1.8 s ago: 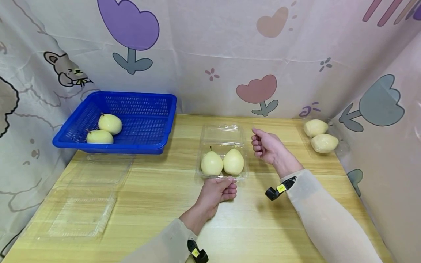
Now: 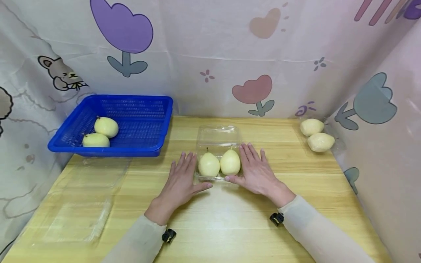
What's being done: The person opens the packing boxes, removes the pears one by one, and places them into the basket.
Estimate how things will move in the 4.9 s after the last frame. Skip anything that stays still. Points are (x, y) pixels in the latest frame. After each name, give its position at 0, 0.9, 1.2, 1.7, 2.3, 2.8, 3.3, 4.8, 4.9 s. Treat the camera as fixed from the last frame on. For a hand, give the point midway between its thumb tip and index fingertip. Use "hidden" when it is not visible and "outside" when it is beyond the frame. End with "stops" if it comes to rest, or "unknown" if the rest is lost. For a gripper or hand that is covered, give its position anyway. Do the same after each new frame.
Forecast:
pale yellow pear: (209, 165) (209, 165) (210, 163) (211, 161) (210, 162) (210, 162) (210, 160) (137, 120) (130, 122)
left hand: (199, 171) (204, 159) (207, 166) (209, 162) (210, 161) (208, 162) (208, 160) (134, 121) (126, 123)

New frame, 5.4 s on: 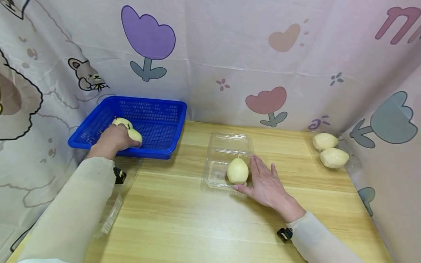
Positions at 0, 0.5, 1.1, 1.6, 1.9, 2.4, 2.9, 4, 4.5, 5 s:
left hand: (125, 139) (124, 141) (124, 142) (122, 137) (123, 125) (176, 123) (226, 157) (239, 169) (234, 171) (227, 166)

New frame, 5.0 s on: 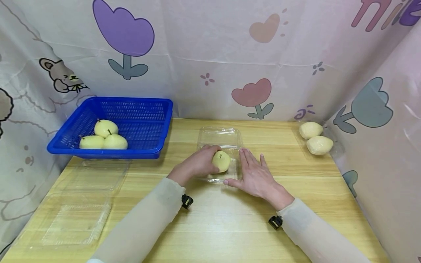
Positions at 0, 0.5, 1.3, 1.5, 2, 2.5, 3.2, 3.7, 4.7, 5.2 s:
pale yellow pear: (220, 161) (220, 160) (220, 155) (216, 152) (182, 125) (138, 113) (125, 125) (127, 128) stops
left hand: (216, 161) (217, 161) (214, 159) (211, 156) (177, 129) (131, 113) (116, 125) (117, 129) stops

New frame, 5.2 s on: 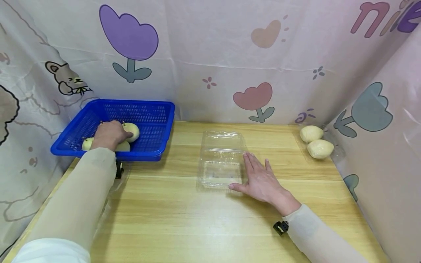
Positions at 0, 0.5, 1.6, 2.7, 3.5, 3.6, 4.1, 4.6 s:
open clear plastic clamshell box: hidden hidden (247, 172) (260, 174) (298, 193) (305, 195) (329, 206) (332, 211)
left hand: (117, 133) (121, 130) (167, 151) unknown

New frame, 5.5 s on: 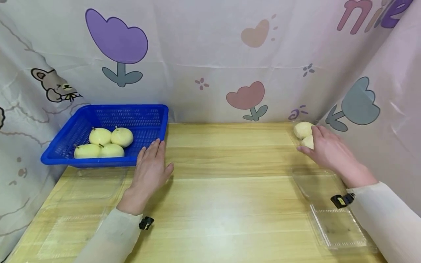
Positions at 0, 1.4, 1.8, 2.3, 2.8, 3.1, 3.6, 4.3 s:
closed clear plastic box with two pears: (309, 137) (297, 137) (282, 139) (271, 140) (258, 144) (250, 148) (241, 153) (229, 158)
left hand: (162, 154) (211, 161) (216, 163) (218, 162) (221, 157) (221, 154) (222, 153) (211, 165)
right hand: (304, 136) (290, 139) (278, 142) (269, 146) (257, 149) (251, 152) (242, 160) (232, 165)

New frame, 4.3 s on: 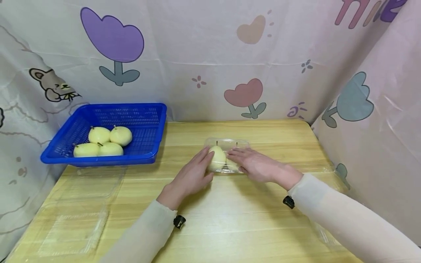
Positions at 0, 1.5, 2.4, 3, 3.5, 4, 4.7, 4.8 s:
closed clear plastic box with two pears: (226, 156) (217, 162) (215, 161) (216, 161) (215, 161) (215, 162) (213, 167) (213, 167)
left hand: (209, 163) (198, 171) (191, 174) (194, 176) (191, 173) (195, 169) (199, 178) (197, 178)

